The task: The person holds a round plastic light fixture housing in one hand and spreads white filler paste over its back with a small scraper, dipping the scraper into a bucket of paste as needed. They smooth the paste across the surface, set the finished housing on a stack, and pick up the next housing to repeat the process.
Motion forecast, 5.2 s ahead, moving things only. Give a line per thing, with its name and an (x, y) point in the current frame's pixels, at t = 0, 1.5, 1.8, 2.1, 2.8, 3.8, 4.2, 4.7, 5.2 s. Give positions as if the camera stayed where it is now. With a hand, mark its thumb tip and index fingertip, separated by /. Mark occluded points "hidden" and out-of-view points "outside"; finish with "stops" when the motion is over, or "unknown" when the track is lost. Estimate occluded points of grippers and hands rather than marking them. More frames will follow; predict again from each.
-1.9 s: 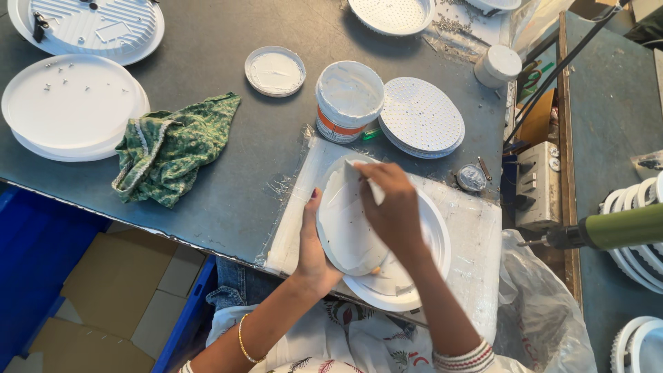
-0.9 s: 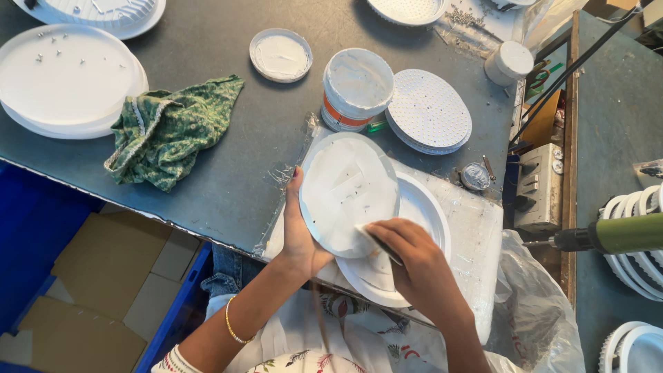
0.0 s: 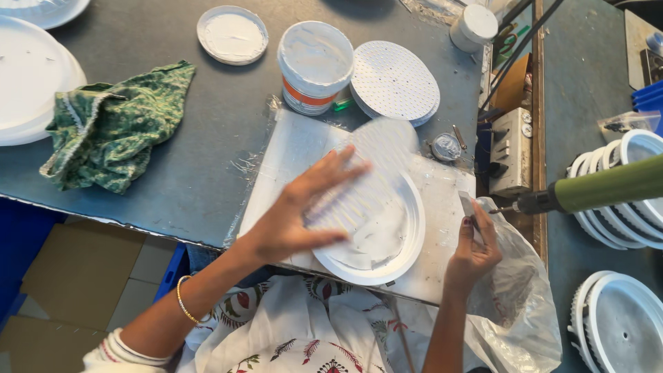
small metal scraper: (469, 210) (435, 224) (409, 209) (401, 206) (400, 212) (391, 215) (391, 218) (380, 222) (379, 224)
round LED board: (363, 178) (360, 222) stops
left hand: (346, 244)/(361, 169) (344, 262)/(348, 197) (348, 260)/(349, 196) (355, 261)/(352, 196) (309, 210)/(290, 172) (309, 202)/(303, 211) stops
right hand: (466, 219)/(474, 201) (441, 231)/(438, 220) (409, 211)/(410, 201) (400, 207)/(405, 196) (401, 216)/(404, 203) (394, 219)/(396, 206) (395, 222)/(397, 208) (383, 224)/(384, 211) (384, 225)/(384, 213)

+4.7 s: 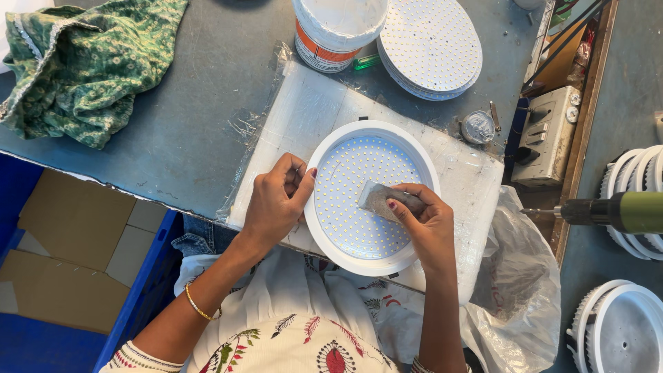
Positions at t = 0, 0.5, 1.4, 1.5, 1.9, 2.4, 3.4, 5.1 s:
small metal scraper: (388, 201) (386, 202) (395, 179) (395, 179) (399, 167) (381, 50) (446, 83) (405, 72)
round LED board: (369, 198) (369, 198) (369, 198) (369, 198) (369, 198) (373, 198) (363, 187) outside
round white light housing: (371, 198) (371, 198) (371, 198) (371, 198) (371, 198) (373, 199) (359, 192) outside
left hand: (315, 172)/(308, 179) (315, 172)/(309, 179) (316, 172)/(308, 179) (315, 173)/(309, 180) (317, 172)/(309, 179) (325, 174)/(312, 182) (265, 148)/(283, 135) outside
right hand: (391, 204)/(394, 189) (392, 205)/(394, 191) (398, 180)/(404, 167) (398, 181)/(404, 169) (407, 174)/(411, 155) (398, 81)/(388, 48) (440, 109)/(453, 83) (412, 95)/(412, 71)

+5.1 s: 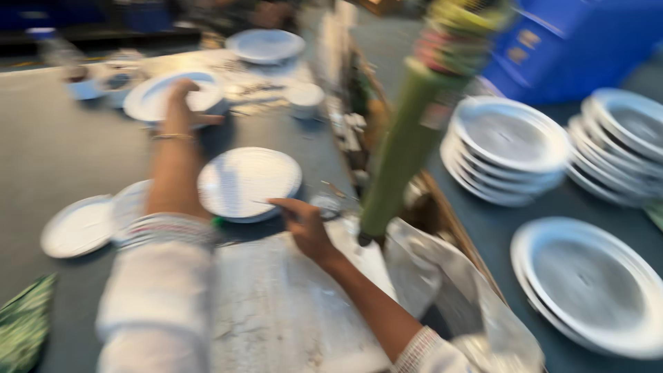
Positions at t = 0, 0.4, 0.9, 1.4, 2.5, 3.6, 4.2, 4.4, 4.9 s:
small metal scraper: (266, 203) (237, 195) hidden hidden (298, 187) (207, 190) (213, 198) (208, 194) (206, 191)
round LED board: (174, 97) hidden hidden hidden (166, 109) stops
round white light housing: (174, 98) (200, 99) stops
round white light housing: (593, 285) (593, 285) (574, 274) (624, 271) (250, 335) stops
left hand: (211, 103)/(194, 78) (324, 236)/(330, 166) (522, 313)/(537, 288) (578, 322)/(575, 306) outside/(311, 356) (224, 331)/(214, 323) (224, 327)/(215, 321) stops
right hand: (284, 212)/(270, 199) (254, 207)/(244, 195) (249, 211)/(238, 197) (242, 212)/(233, 196) (300, 192)/(298, 181) (210, 189)/(200, 191) (214, 200)/(202, 197) (206, 198)/(196, 192) (206, 197)/(191, 189)

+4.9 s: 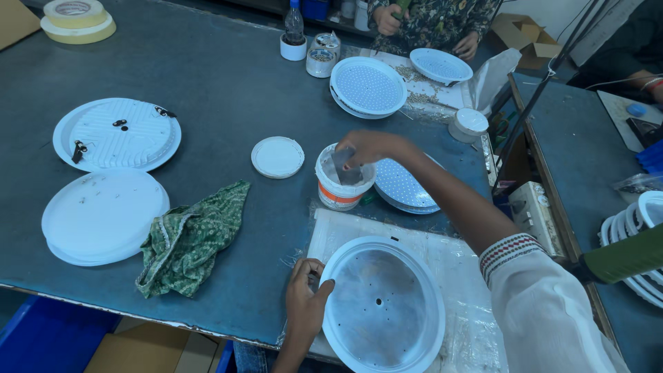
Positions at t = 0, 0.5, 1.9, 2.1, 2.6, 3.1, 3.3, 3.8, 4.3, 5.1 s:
small metal scraper: (347, 166) (348, 165) (386, 164) (396, 217) (389, 277) (405, 296) (426, 278) (426, 246) (403, 261) (425, 273)
round white light housing: (381, 304) (381, 302) (375, 300) (377, 300) (375, 301) (379, 295) (392, 280) (400, 285) (405, 279) (407, 276)
left hand: (331, 284)/(323, 276) (331, 284)/(324, 276) (329, 278)/(329, 261) (334, 272)/(338, 249) (327, 263)/(339, 248) (350, 264)/(355, 236) (374, 255)/(377, 225) (387, 258)/(389, 229) (396, 244)/(401, 219) (400, 241)/(401, 214)
right hand: (347, 171)/(334, 159) (348, 169)/(336, 162) (389, 166)/(392, 157) (403, 228)/(391, 209) (404, 317)/(385, 284) (417, 318)/(404, 289) (424, 280)/(421, 270) (417, 246)/(416, 248) (403, 285)/(396, 258) (437, 295)/(425, 270)

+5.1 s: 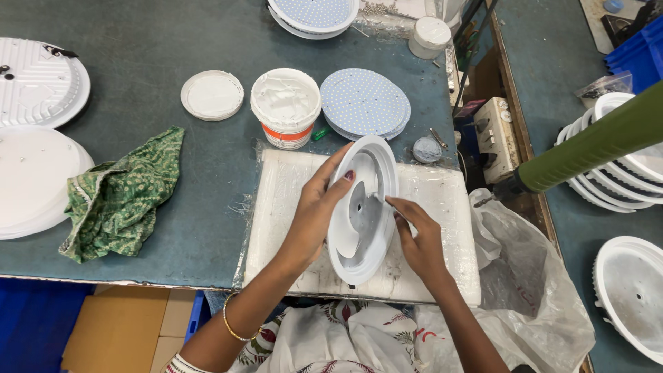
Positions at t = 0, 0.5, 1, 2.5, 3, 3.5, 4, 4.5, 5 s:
small metal scraper: (386, 204) (381, 256) (382, 227) (394, 206) (381, 193) (390, 180) (340, 230) (384, 250) (377, 274)
round white light housing: (362, 209) (367, 219) (362, 220) (356, 228) (360, 234) (359, 227) (361, 213) (362, 210) (368, 217)
left hand: (351, 176)/(354, 147) (361, 210)/(360, 165) (352, 207)/(346, 169) (340, 226)/(333, 188) (349, 241)/(339, 200) (338, 221)/(336, 186) (329, 188)/(339, 162) (328, 180)/(338, 157) (342, 203)/(345, 172)
right hand: (399, 223)/(387, 201) (384, 266)/(377, 243) (383, 234)/(375, 225) (385, 206)/(387, 200) (373, 203)/(373, 194) (381, 182)/(382, 181) (343, 246)/(328, 220) (401, 261)/(378, 245) (375, 281)/(369, 262)

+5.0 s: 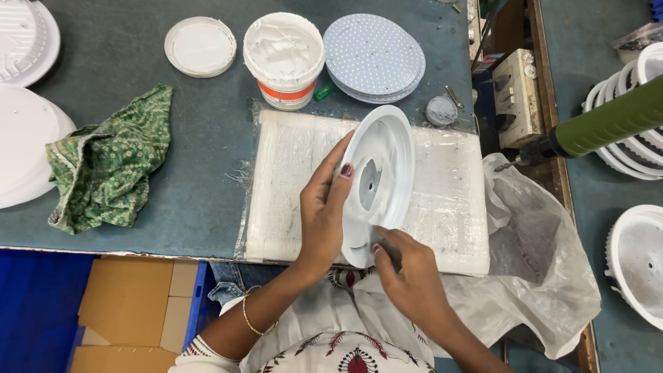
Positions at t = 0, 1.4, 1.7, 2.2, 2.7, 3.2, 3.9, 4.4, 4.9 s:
small metal scraper: (381, 243) (370, 226) (401, 166) (405, 203) (399, 226) (402, 229) (378, 153) (377, 212) (383, 169)
left hand: (347, 172)/(350, 137) (343, 167)/(346, 137) (344, 169)/(347, 139) (342, 173)/(344, 141) (350, 175)/(351, 141) (358, 187)/(356, 150) (341, 178)/(341, 144) (331, 159)/(338, 131) (326, 159)/(333, 132)
right hand: (379, 250)/(374, 231) (382, 237)/(370, 215) (401, 177)/(392, 157) (407, 213)/(398, 193) (404, 235)/(392, 211) (402, 237)/(395, 217) (374, 164)/(368, 142) (388, 224)/(365, 203) (389, 186)/(383, 158)

